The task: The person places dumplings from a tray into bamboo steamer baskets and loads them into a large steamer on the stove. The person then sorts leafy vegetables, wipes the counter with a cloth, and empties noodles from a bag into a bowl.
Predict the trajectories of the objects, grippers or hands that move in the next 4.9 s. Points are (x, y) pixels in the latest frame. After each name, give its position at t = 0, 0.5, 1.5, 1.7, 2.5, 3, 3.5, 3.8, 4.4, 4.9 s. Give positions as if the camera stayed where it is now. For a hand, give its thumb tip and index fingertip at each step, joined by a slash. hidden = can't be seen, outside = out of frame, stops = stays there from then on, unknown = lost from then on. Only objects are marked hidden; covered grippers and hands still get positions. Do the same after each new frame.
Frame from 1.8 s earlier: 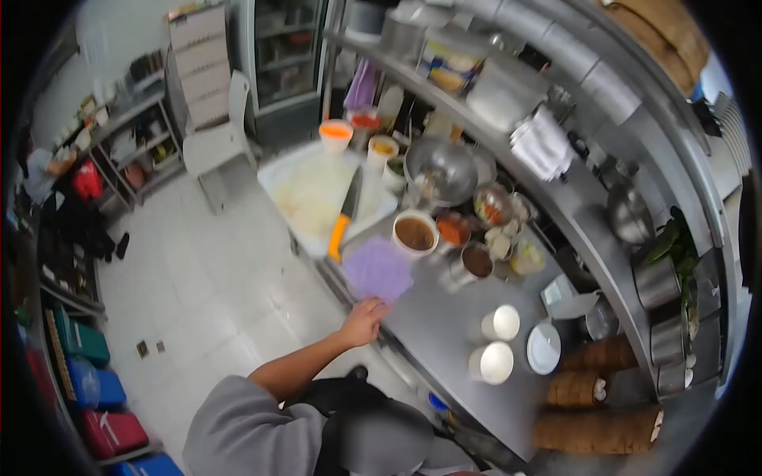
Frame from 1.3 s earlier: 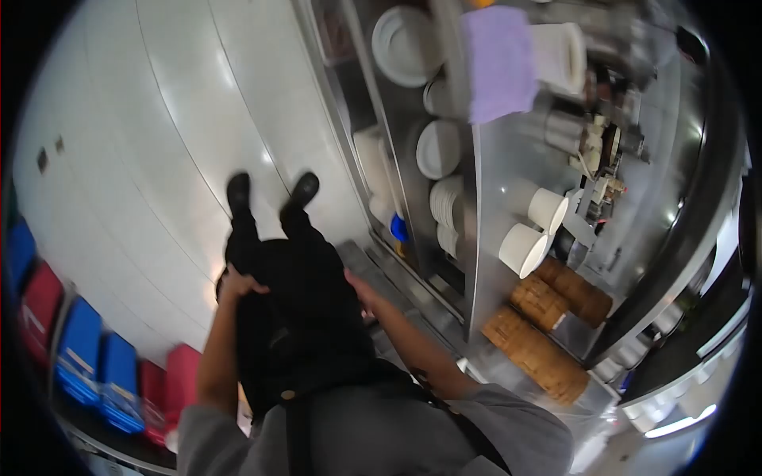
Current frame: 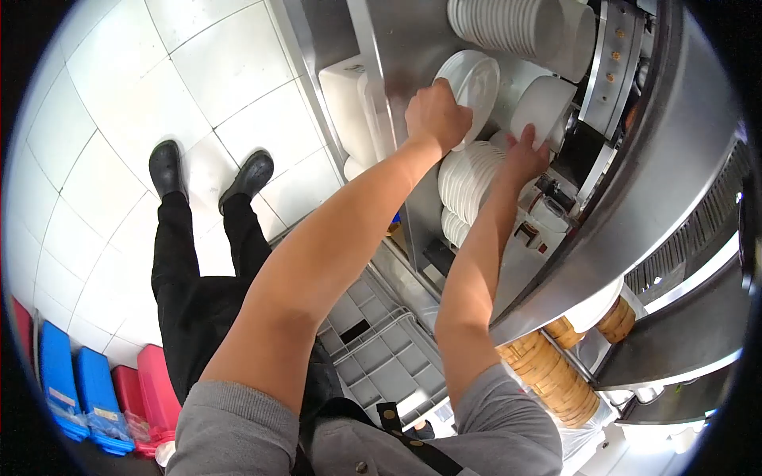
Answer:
white plate: (470, 93) (358, 123) (649, 216) (643, 208) stops
large white bowl: (542, 112) (440, 141) (536, 375) (533, 392) (542, 326) (588, 356) (584, 342) (588, 342) (645, 229) (643, 221)
small white paper cup: (624, 230) (624, 230) (624, 230) (612, 248) (571, 300) stops
wide white paper cup: (595, 305) (595, 305) (595, 305) (588, 311) (525, 345) (525, 345) (525, 345) (525, 345) (525, 345) hidden
left hand: (457, 108)/(445, 101) (340, 149)/(347, 128) (659, 294)/(689, 280) (607, 293)/(608, 281) unknown
right hand: (533, 125)/(534, 130) (443, 243)/(441, 240) (526, 420)/(526, 420) (525, 431)/(521, 431) (516, 399)/(529, 383) (579, 420)/(578, 413) (578, 404)/(571, 402) (581, 406)/(575, 403) (627, 349)/(640, 348) (667, 261)/(669, 252)

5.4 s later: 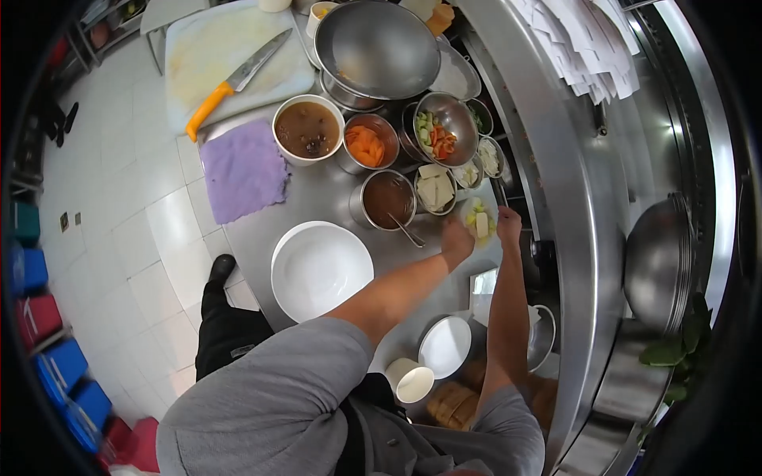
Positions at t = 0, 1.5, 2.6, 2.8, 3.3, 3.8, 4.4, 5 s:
clear tub of vegetables and tofu: (479, 221) (90, 301) hidden hidden hidden hidden hidden hidden
left hand: (468, 233)/(456, 220) (63, 322)/(68, 308) unknown
right hand: (502, 215)/(502, 207) (123, 288)/(124, 285) unknown

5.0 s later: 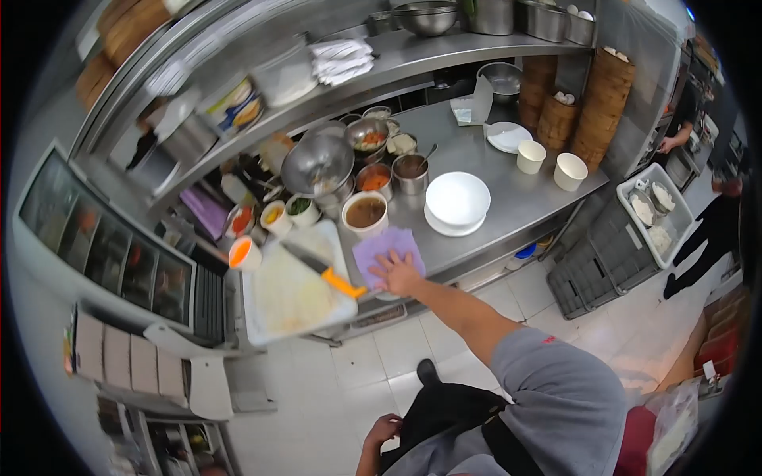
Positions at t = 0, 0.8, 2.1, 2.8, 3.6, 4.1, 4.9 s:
purple cloth: (388, 257) (452, 137) hidden (500, 185) (502, 204) (458, 115) (479, 113)
white plate: (452, 227) (452, 227) (452, 227) (459, 201) (465, 173) (465, 169) (473, 166)
large white bowl: (457, 199) (457, 199) (457, 199) (457, 199) (459, 144) stops
left hand: (401, 423)/(402, 421) (425, 332)/(425, 333) (418, 335)/(414, 333) (442, 223)/(426, 229) (451, 156)/(439, 162) (453, 159)/(437, 166) (454, 154)/(441, 157)
right hand: (380, 281)/(376, 264) (439, 146)/(439, 140) (427, 118)/(425, 112) (496, 198)/(495, 187) (506, 216)/(501, 203) (446, 101)/(444, 95) (479, 105)/(476, 99)

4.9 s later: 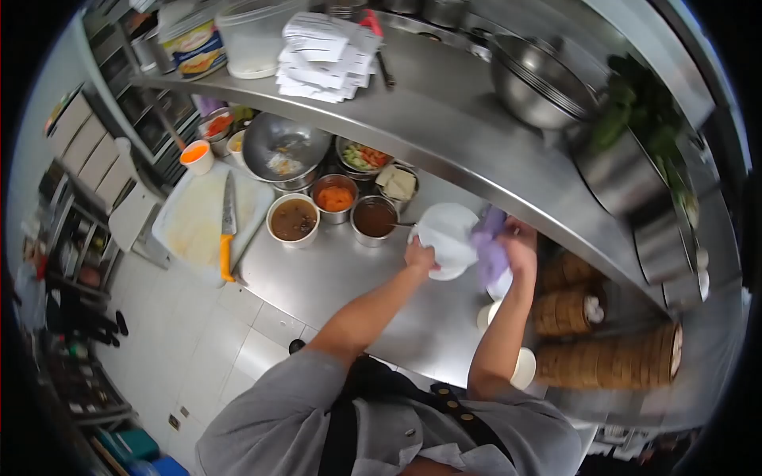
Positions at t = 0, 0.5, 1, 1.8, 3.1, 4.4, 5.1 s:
purple cloth: (489, 244) (415, 323) stops
white plate: (443, 270) (437, 253) (442, 220) stops
large white bowl: (448, 236) (473, 216) (352, 290) stops
white paper liner: hidden (437, 254) (444, 213) (442, 222) stops
bok choy stalk: hidden hidden hidden hidden (683, 139) hidden (526, 53)
left hand: (432, 247)/(422, 234) (441, 218)/(444, 204) (322, 303)/(330, 285) (520, 41)/(498, 14) (656, 136)/(648, 110) (497, 34)/(493, 20) (500, 39)/(492, 27)
right hand: (499, 237)/(502, 228) (445, 276)/(442, 276) (439, 239)/(452, 224) (677, 168)/(682, 161) (683, 141)/(682, 141) (598, 68)/(606, 60) (693, 243)/(689, 227)

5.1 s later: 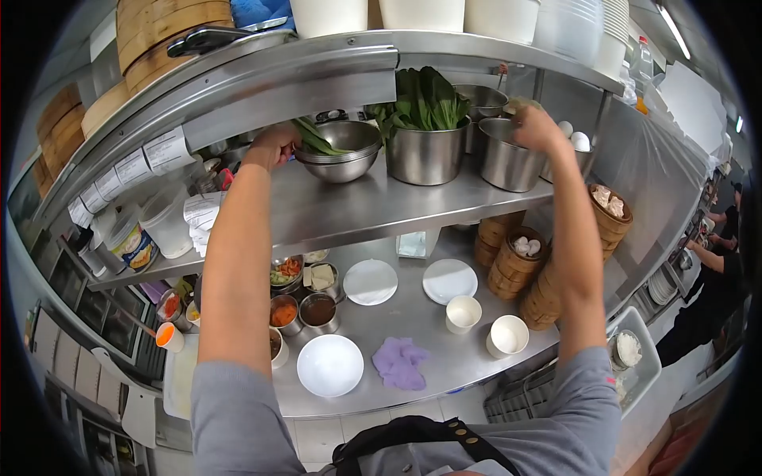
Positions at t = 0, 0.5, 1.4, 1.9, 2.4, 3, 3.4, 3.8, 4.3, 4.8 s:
purple cloth: (400, 363) (400, 363) (400, 363) (400, 363) (400, 363) (400, 363) (386, 356) (399, 333) (254, 399) (255, 384)
steel mixing bowl: (339, 140) (339, 141) (353, 229) (450, 276) (461, 296) (400, 263) (374, 249) (355, 239) stops
bok choy stalk: (317, 139) (320, 141) (315, 223) (417, 268) (433, 293) (391, 264) (372, 251) (358, 241) (358, 241) hidden
small white dumpling: hidden hidden hidden (510, 120) (471, 280) hidden hidden hidden hidden hidden
left hand: (300, 142)/(291, 138) (299, 137)/(288, 133) (290, 247)/(299, 230) (405, 281)/(411, 261) (425, 301)/(430, 290) (367, 241)/(366, 238) (382, 271)/(380, 267) (318, 474)/(317, 474) outside outside
right hand: (522, 134)/(515, 127) (505, 156)/(495, 147) (505, 138)/(502, 135) (518, 126)/(509, 112) (477, 283)/(470, 269) (428, 388)/(426, 381) (385, 362)/(388, 354) (397, 351)/(395, 332) (265, 413)/(257, 397) (222, 408)/(221, 407)

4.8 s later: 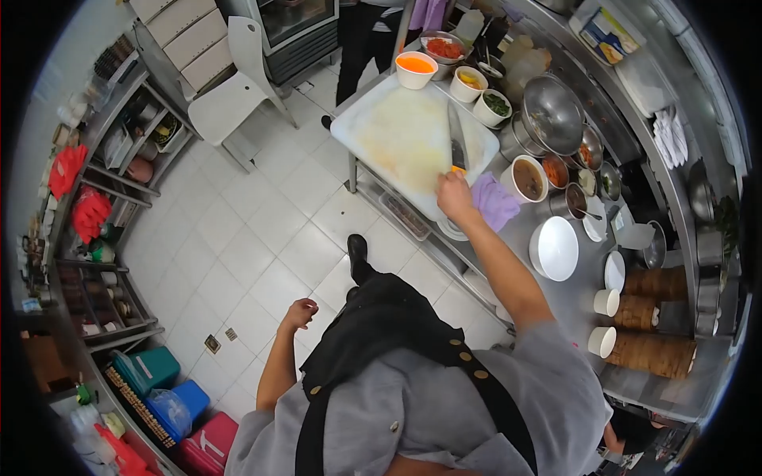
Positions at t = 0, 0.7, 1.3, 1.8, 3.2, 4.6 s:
glass refrigerator door: (298, 18) (298, 18) (298, 18) outside outside hidden
left hand: (316, 309)/(316, 307) (281, 257)/(283, 261) outside outside outside unknown
right hand: (441, 189)/(439, 186) (335, 119)/(354, 96) (373, 113)/(398, 102) (316, 149)/(323, 152) unknown

